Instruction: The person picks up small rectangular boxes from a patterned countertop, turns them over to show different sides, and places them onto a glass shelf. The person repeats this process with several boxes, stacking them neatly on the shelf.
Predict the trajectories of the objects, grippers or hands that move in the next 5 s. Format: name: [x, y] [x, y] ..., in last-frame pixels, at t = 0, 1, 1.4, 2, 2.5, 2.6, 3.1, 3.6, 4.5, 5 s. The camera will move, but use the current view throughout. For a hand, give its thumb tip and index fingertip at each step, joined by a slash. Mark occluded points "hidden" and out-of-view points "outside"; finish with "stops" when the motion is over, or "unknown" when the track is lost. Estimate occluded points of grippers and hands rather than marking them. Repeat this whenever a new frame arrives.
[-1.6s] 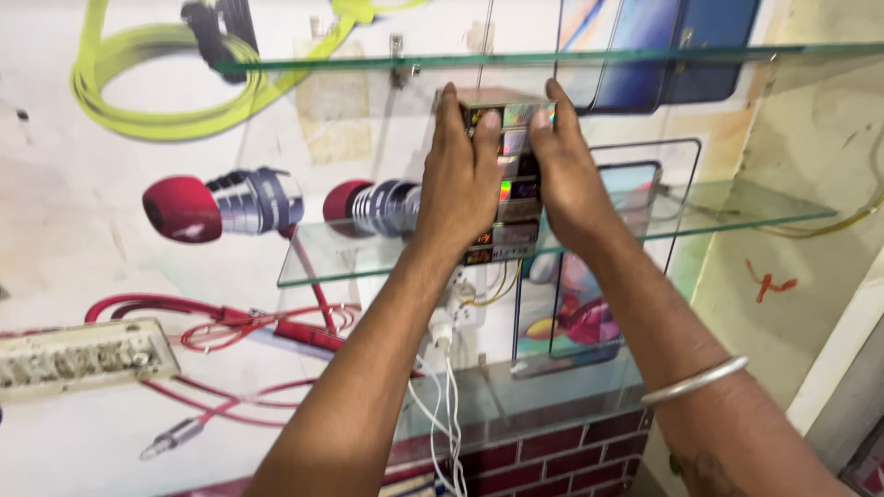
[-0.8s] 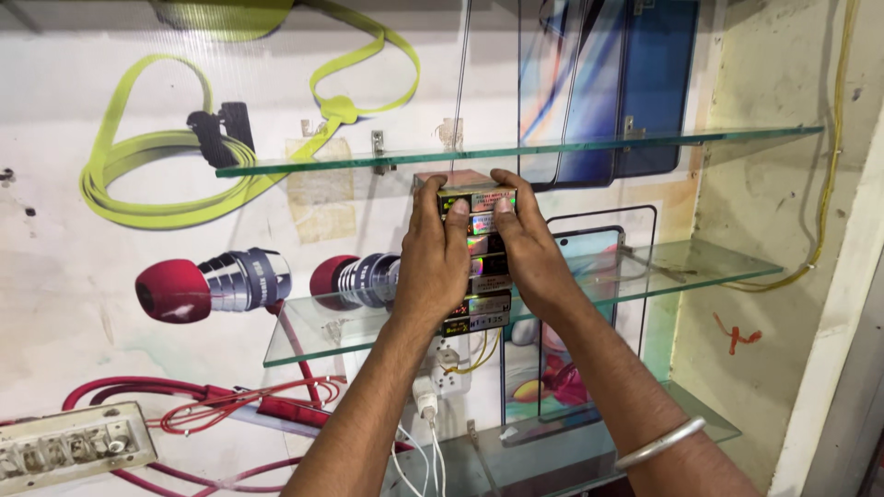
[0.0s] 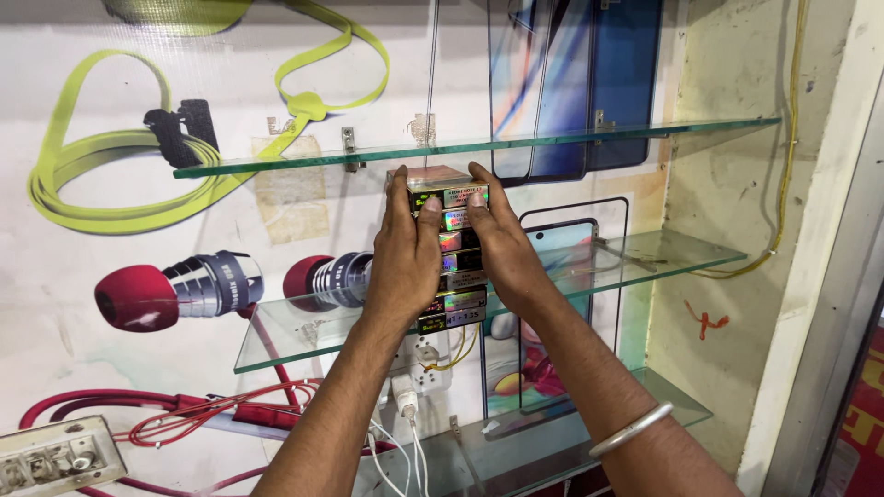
left hand: [435, 191]/[400, 161] [426, 194]/[390, 165] [411, 219]/[393, 174] [413, 213]/[398, 170] [412, 211]/[400, 169] [413, 210]/[399, 168] [416, 210]/[402, 168] [415, 230]/[382, 186] outside outside
right hand: [473, 192]/[466, 162] [493, 187]/[468, 168] [497, 208]/[452, 187] [495, 203]/[476, 172] [495, 204]/[480, 170] [496, 202]/[478, 170] [496, 207]/[482, 175] [478, 243]/[508, 196] outside outside

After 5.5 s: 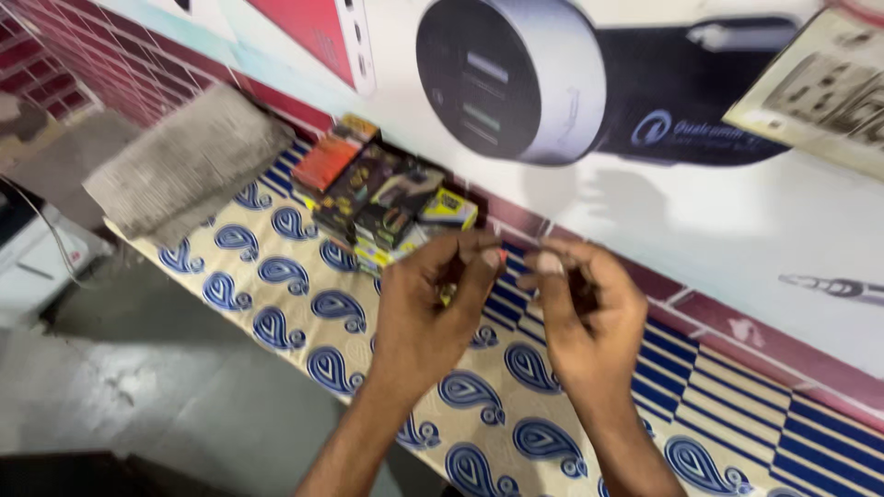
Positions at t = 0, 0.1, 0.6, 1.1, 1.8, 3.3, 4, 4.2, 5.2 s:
orange and black Super X Redmi Note 13 box: [499, 260] [499, 260] [499, 260] [499, 260] [488, 289] [484, 275] [496, 270] [493, 270] [483, 284]
left hand: [495, 259]/[500, 252] [488, 251]/[495, 249] [492, 239]/[496, 238] [485, 250]/[492, 242] [475, 284]/[478, 247] [465, 329]/[505, 238] [493, 277]/[507, 237] [491, 281]/[499, 239] [468, 262]/[502, 243]
right hand: [541, 259]/[537, 244] [533, 250]/[529, 236] [515, 242]/[513, 233] [501, 261]/[501, 254] [463, 316]/[512, 318] [456, 331]/[517, 229] [454, 311]/[506, 253] [453, 316]/[508, 254] [446, 313]/[506, 257]

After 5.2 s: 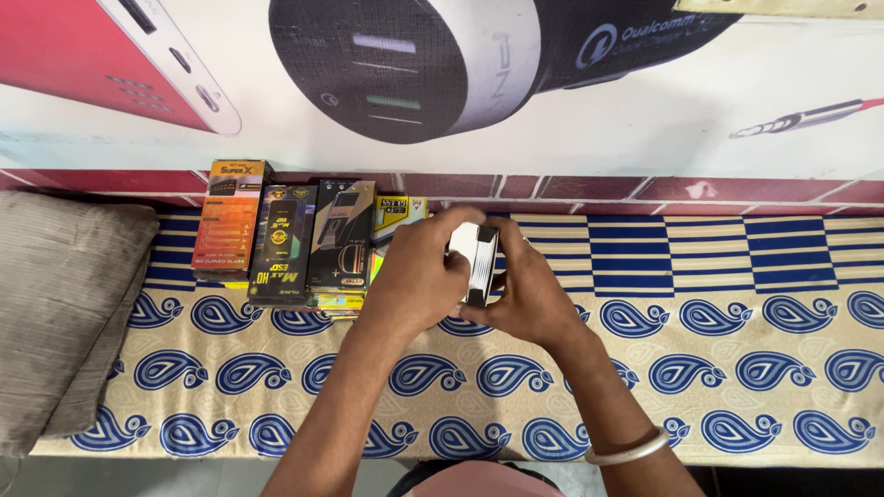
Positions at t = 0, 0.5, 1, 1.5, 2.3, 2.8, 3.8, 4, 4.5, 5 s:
left hand: [457, 254]/[478, 217] [488, 249]/[485, 230] [495, 227]/[488, 215] [486, 263]/[491, 231] [485, 259]/[493, 222] [476, 260]/[489, 225] [484, 259]/[490, 227] [482, 262]/[488, 230] [484, 259]/[489, 230] [490, 254]/[489, 227]
right hand: [454, 310]/[481, 226] [464, 300]/[491, 211] [456, 310]/[492, 227] [464, 303]/[498, 212] [463, 303]/[492, 216] stops

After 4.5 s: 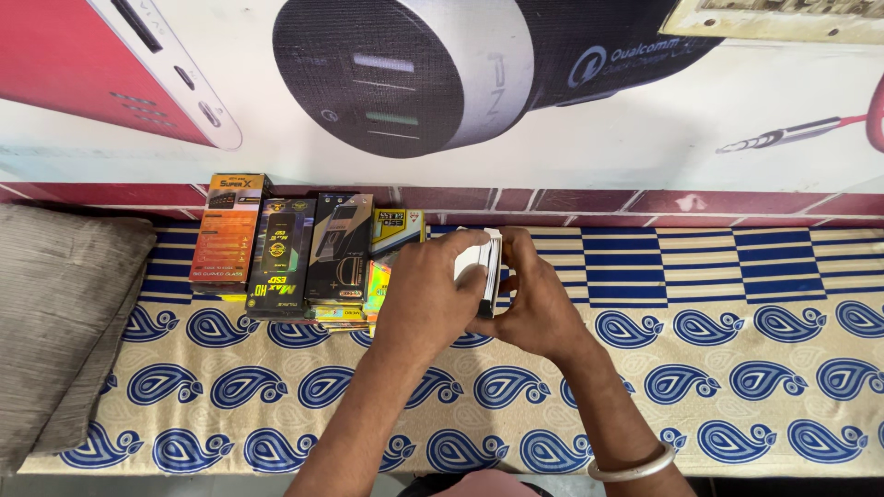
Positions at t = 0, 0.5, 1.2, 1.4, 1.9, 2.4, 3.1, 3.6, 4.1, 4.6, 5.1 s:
orange and black Super X Redmi Note 13 box: [488, 273] [486, 271] [486, 272] [486, 271] [485, 272] [487, 270] [486, 261] [488, 291] stops
left hand: [480, 270]/[485, 242] [486, 266]/[485, 238] [489, 267]/[486, 237] [482, 270]/[483, 242] [483, 271]/[482, 240] [490, 269]/[484, 239] [501, 286]/[490, 221] [474, 304]/[488, 251] [470, 298]/[472, 284] [478, 303]/[473, 289] [473, 307]/[472, 300]
right hand: [462, 317]/[491, 233] [458, 316]/[487, 233] [459, 315]/[488, 227] [459, 313]/[486, 231] [458, 314]/[486, 237] [460, 313]/[486, 232] [473, 298]/[502, 227] [509, 274]/[491, 262] [506, 291]/[505, 279] [510, 288]/[505, 277] [511, 295]/[504, 287]

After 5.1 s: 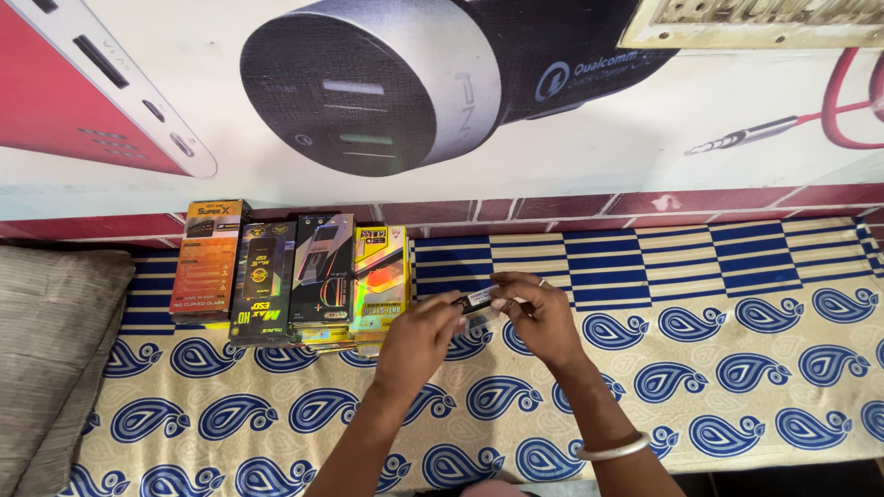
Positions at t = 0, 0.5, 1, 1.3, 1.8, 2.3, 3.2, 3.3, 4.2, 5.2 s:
orange and black Super X Redmi Note 13 box: [477, 304] [470, 270] [492, 174] [504, 207] [501, 208] [510, 214] [514, 188] [509, 186] [566, 200] [540, 178]
left hand: [462, 318]/[460, 311] [456, 276]/[447, 249] [445, 196]/[439, 140] [451, 219]/[423, 160] [435, 237]/[418, 204] [488, 245]/[494, 177] [422, 206]/[420, 162] [409, 195]/[422, 161] [484, 270]/[480, 240] [439, 217]/[465, 210]
right hand: [498, 303]/[492, 296] [489, 285]/[512, 234] [522, 205]/[546, 159] [558, 209]/[609, 141] [550, 209]/[583, 156] [537, 243]/[552, 214] [564, 203]/[587, 177] [562, 204]/[590, 174] [601, 174]/[629, 100] [578, 195]/[619, 132]

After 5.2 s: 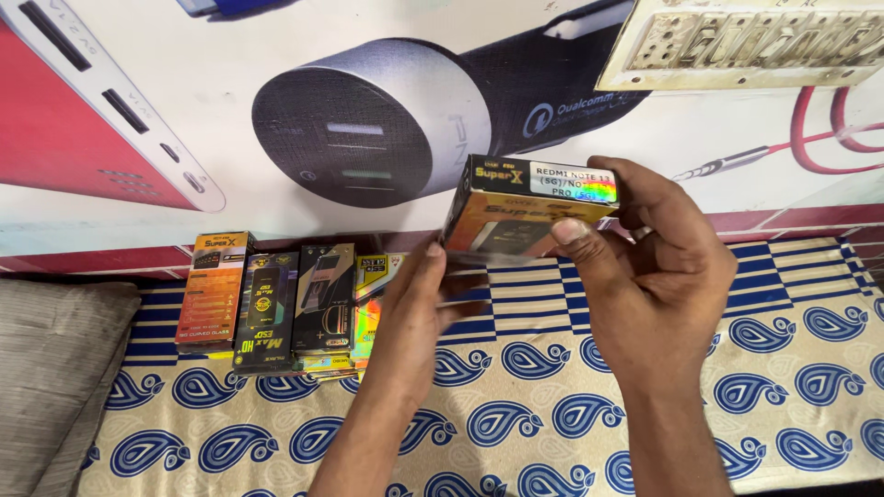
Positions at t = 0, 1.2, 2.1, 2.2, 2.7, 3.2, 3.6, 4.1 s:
orange and black Super X Redmi Note 13 box: [529, 207] [528, 227] [678, 273] [740, 274] outside outside outside outside
left hand: [435, 246]/[460, 238] [472, 242]/[466, 195] [634, 282]/[625, 220] [688, 282]/[680, 228] outside outside outside outside
right hand: [563, 223]/[598, 166] [561, 253]/[595, 190] [704, 310]/[768, 253] [758, 317]/[836, 256] outside outside outside outside

